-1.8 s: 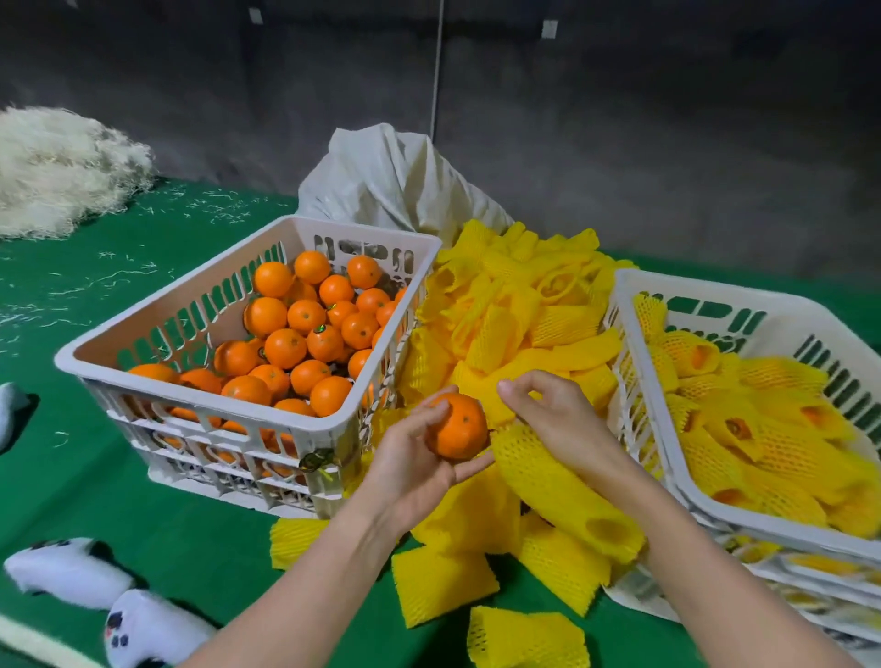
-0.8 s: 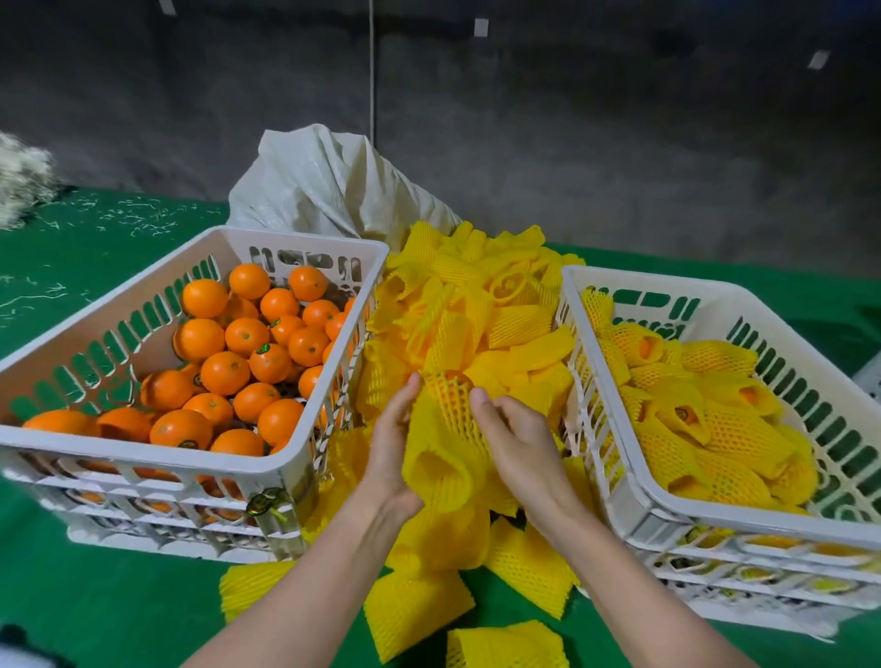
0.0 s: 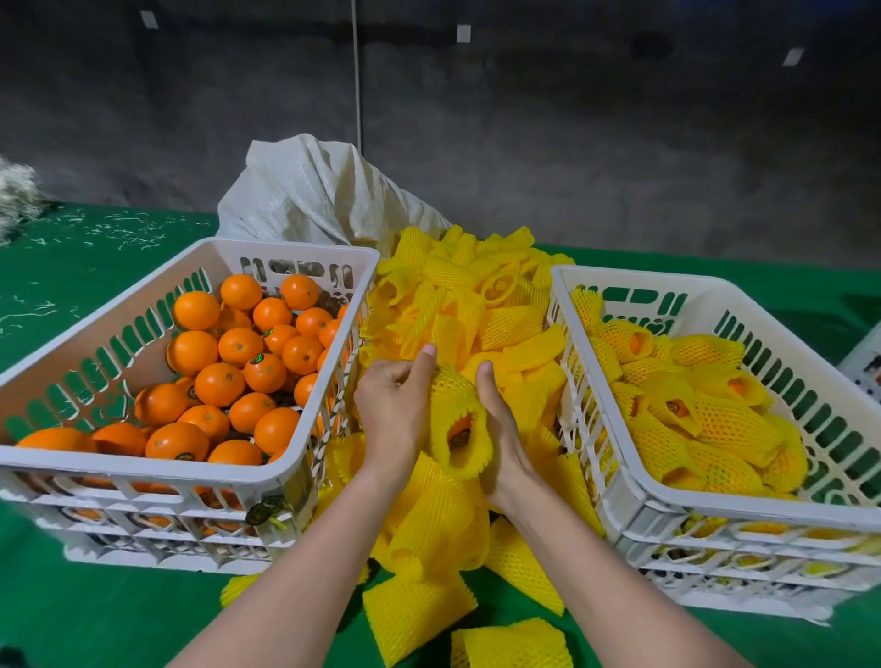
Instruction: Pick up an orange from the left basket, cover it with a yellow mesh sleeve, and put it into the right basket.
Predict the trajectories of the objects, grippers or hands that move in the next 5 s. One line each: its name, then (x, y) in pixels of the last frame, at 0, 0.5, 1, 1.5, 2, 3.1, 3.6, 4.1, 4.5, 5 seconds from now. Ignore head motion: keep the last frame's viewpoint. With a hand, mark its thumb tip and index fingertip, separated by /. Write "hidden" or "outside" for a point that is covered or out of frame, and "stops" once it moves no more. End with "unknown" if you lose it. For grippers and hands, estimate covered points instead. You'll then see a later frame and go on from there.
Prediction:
orange: (456, 417) (459, 427) (460, 417) (463, 432) (594, 366) hidden hidden hidden hidden hidden
yellow mesh sleeve: (457, 423) (461, 429) (458, 423) (461, 437) (589, 358) (668, 347) stops
orange: (176, 443) (176, 443) (176, 443) (176, 443) (176, 443) (176, 443) (174, 444) (173, 444) (191, 423) (238, 307)
left hand: (431, 343)/(411, 399) (432, 355)/(424, 406) (448, 370)/(488, 392) (473, 383)/(490, 393) (536, 336)/(559, 341) (605, 369)/(611, 357) (265, 307)/(263, 337) (183, 452)/(187, 442) (208, 418)/(211, 392) (228, 279)/(254, 282)
right hand: (469, 361)/(454, 379) (464, 376)/(440, 389) (476, 373)/(468, 388) (486, 385)/(488, 371) (561, 373)/(581, 324) (616, 302)/(612, 292) (328, 332)/(339, 355) (255, 376)/(261, 375) (399, 359)/(410, 323) (434, 345)/(458, 331)

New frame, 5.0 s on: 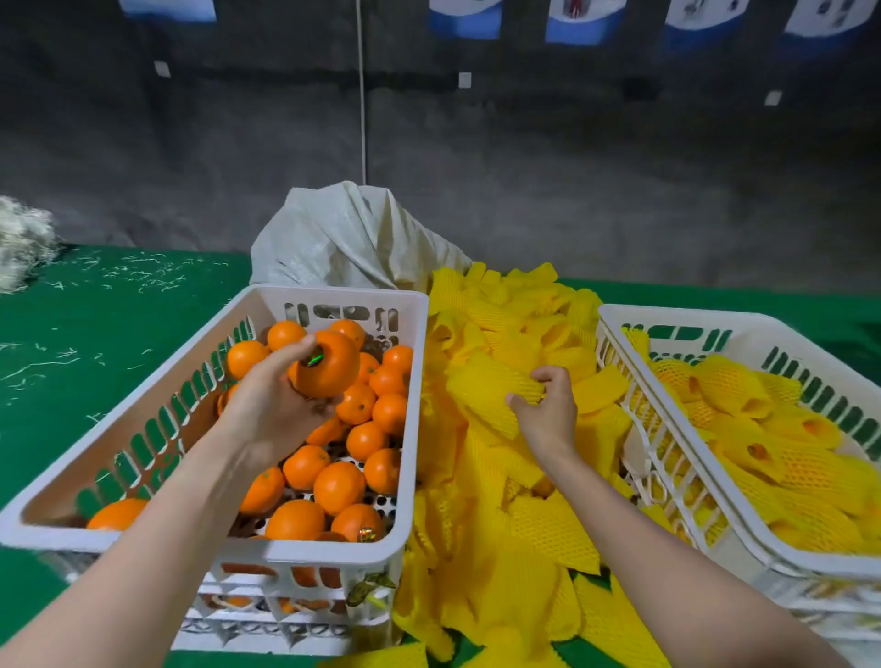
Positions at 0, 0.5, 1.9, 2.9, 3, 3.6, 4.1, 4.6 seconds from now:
orange: (324, 365) (519, 397) (562, 474) (567, 490) (562, 484) (558, 489) (570, 485) (579, 506)
yellow mesh sleeve: (493, 393) (566, 498) (606, 503) (574, 492) (566, 485) (557, 489) (569, 483) (575, 507)
left hand: (320, 338)/(336, 337) (512, 371)/(522, 376) (591, 464)/(558, 435) (522, 434)/(559, 439) (513, 428)/(523, 427) (509, 428)/(523, 465) (531, 427)/(566, 460) (582, 454)/(597, 478)
right hand: (508, 394)/(531, 378) (570, 455)/(562, 417) (595, 458)/(613, 464) (590, 440)/(573, 456) (589, 438)/(564, 464) (566, 444)/(538, 441) (600, 444)/(585, 460) (590, 454)/(618, 493)

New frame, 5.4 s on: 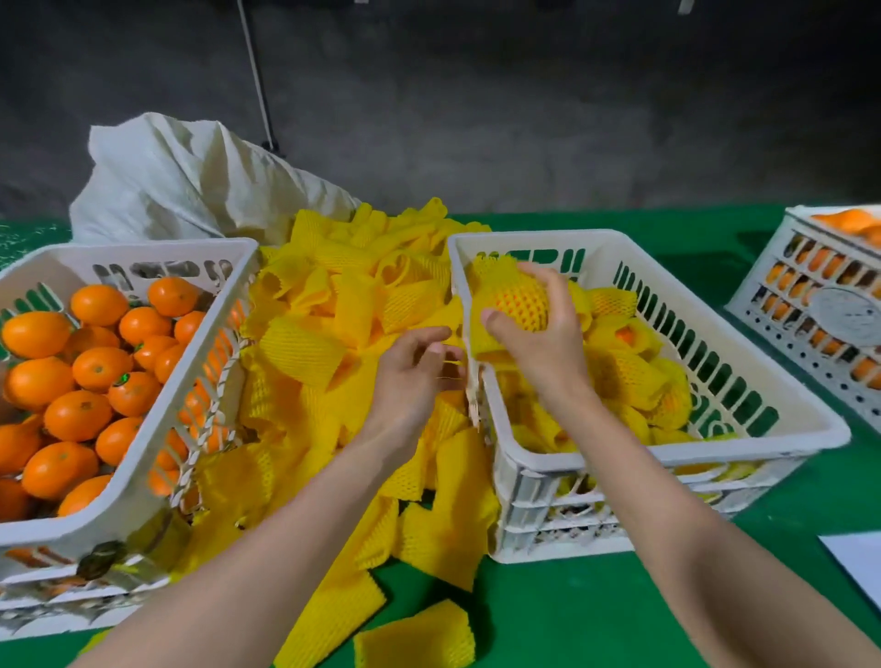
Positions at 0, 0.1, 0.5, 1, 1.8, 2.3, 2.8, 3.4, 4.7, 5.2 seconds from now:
orange: (518, 306) (539, 291) hidden hidden hidden hidden hidden hidden hidden hidden
yellow mesh sleeve: (511, 299) (538, 291) (525, 307) (524, 326) stops
orange: (77, 416) (77, 416) (77, 416) (77, 416) (77, 416) (78, 416) (78, 417) (10, 332) (344, 397) (345, 414)
yellow mesh sleeve: hidden hidden hidden hidden (272, 405) (53, 373) (79, 417) (76, 421) (364, 425) (355, 424)
left hand: (432, 341)/(449, 332) (481, 347)/(497, 337) (496, 357)/(515, 343) (384, 323)/(395, 312) (159, 345)/(174, 319) (32, 317)/(54, 330) (68, 407)/(102, 372) (25, 335)/(43, 282) (320, 362)/(345, 361) (306, 346)/(360, 369)
right hand: (481, 306)/(514, 261) (508, 299)/(551, 258) (500, 341)/(517, 293) (416, 275)/(415, 266) (280, 377)/(264, 347) (70, 338)/(102, 330) (85, 388)/(92, 377) (79, 351)/(39, 348) (378, 361)/(360, 371) (374, 359)/(361, 377)

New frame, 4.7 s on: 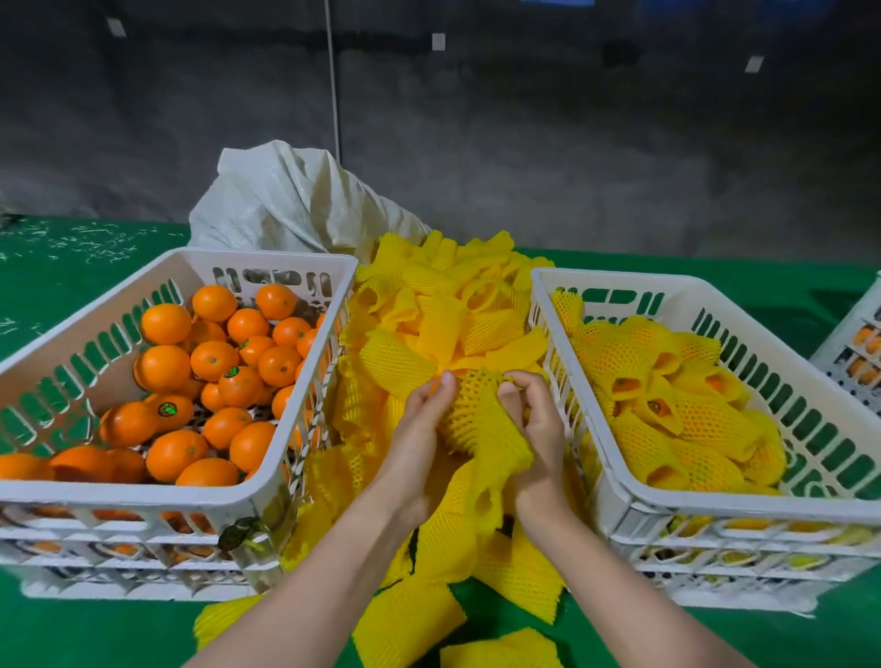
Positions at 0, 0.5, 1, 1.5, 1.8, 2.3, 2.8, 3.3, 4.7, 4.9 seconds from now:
orange: (469, 409) (465, 425) (465, 431) (467, 432) (477, 432) (470, 427) (473, 446) (473, 427) hidden hidden
yellow mesh sleeve: (487, 438) (474, 436) (468, 431) (466, 433) (479, 435) (464, 429) (467, 447) (470, 431) hidden (695, 426)
left hand: (456, 374)/(463, 376) (440, 358)/(478, 385) (420, 366)/(408, 429) (415, 364)/(407, 412) (440, 368)/(458, 417) (447, 380)/(495, 423) (467, 400)/(492, 415) (455, 378)/(465, 395) (556, 346)/(568, 344) (488, 336)/(497, 333)
right hand: (504, 380)/(493, 386) (496, 377)/(482, 393) (487, 385)/(458, 401) (471, 387)/(455, 392) (477, 389)/(456, 398) (495, 386)/(487, 391) (505, 385)/(525, 424) (475, 414)/(478, 371) (626, 356)/(633, 323) (528, 380)/(525, 353)

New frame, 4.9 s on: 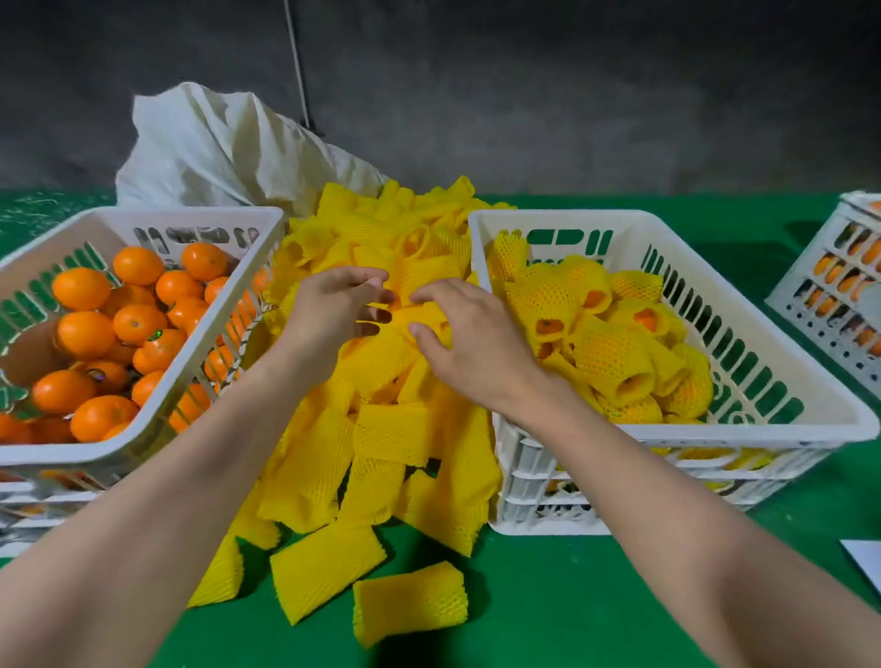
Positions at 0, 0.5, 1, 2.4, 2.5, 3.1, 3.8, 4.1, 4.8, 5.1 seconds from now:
orange: (81, 289) (81, 289) (81, 289) (72, 290) (71, 290) (58, 231) (193, 290) (225, 324) (300, 349) (295, 351)
yellow mesh sleeve: hidden hidden hidden (65, 378) (62, 374) (52, 344) (203, 383) (295, 346) (306, 369) (315, 369)
left hand: (380, 279)/(389, 276) (230, 315)/(241, 315) (265, 334)/(271, 318) (85, 301)/(85, 264) (88, 300)/(84, 265) (13, 229)/(116, 207) (204, 278)/(219, 254) (236, 293)/(270, 273) (270, 296)/(317, 308) (259, 293)/(319, 312)
right hand: (410, 321)/(412, 294) (445, 394)/(429, 380) (391, 346)/(371, 331) (95, 323)/(93, 316) (93, 319)/(94, 315) (86, 302)/(71, 287) (211, 322)/(178, 313) (283, 294)/(263, 294) (355, 316)/(332, 325) (352, 307)/(343, 328)

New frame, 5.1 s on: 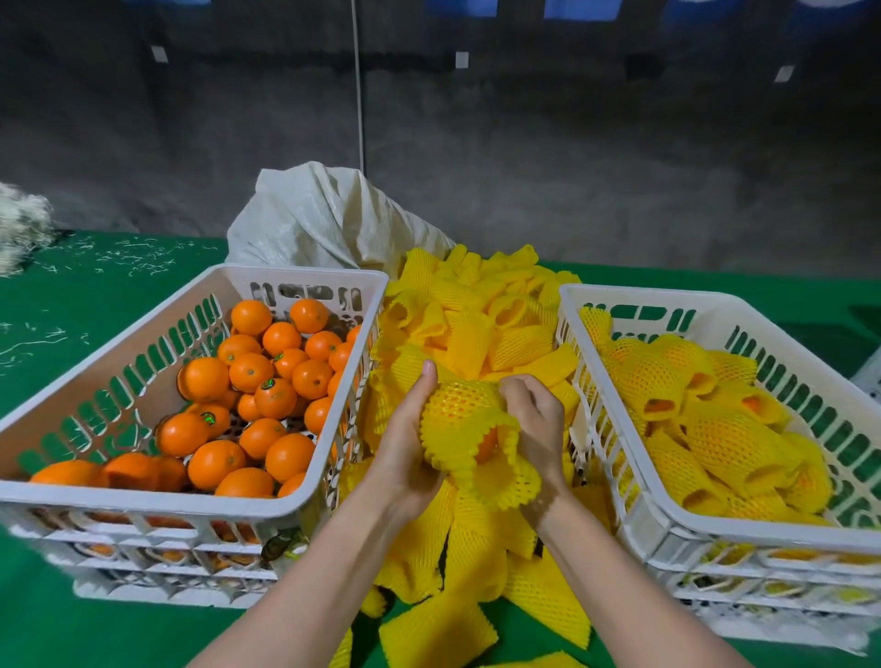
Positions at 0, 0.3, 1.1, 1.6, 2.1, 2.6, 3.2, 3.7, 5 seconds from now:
orange: (461, 423) (465, 425) (480, 434) (477, 444) (489, 468) (505, 435) (758, 371) hidden hidden
yellow mesh sleeve: (476, 441) (472, 435) (481, 438) (478, 443) (488, 472) (511, 434) (763, 366) (707, 364) (716, 388)
left hand: (436, 366)/(486, 387) (435, 358)/(478, 375) (434, 382)/(456, 420) (447, 391)/(486, 431) (498, 420)/(524, 446) (451, 376)/(497, 399) (714, 431)/(711, 410) (709, 458)/(694, 419) (270, 355)/(279, 353)
right hand: (502, 381)/(502, 403) (487, 368)/(474, 388) (498, 396)/(472, 399) (501, 394)/(482, 395) (508, 409)/(519, 437) (473, 465)/(541, 381) (722, 385)/(769, 338) (699, 368)/(740, 336) (490, 393)/(494, 382)

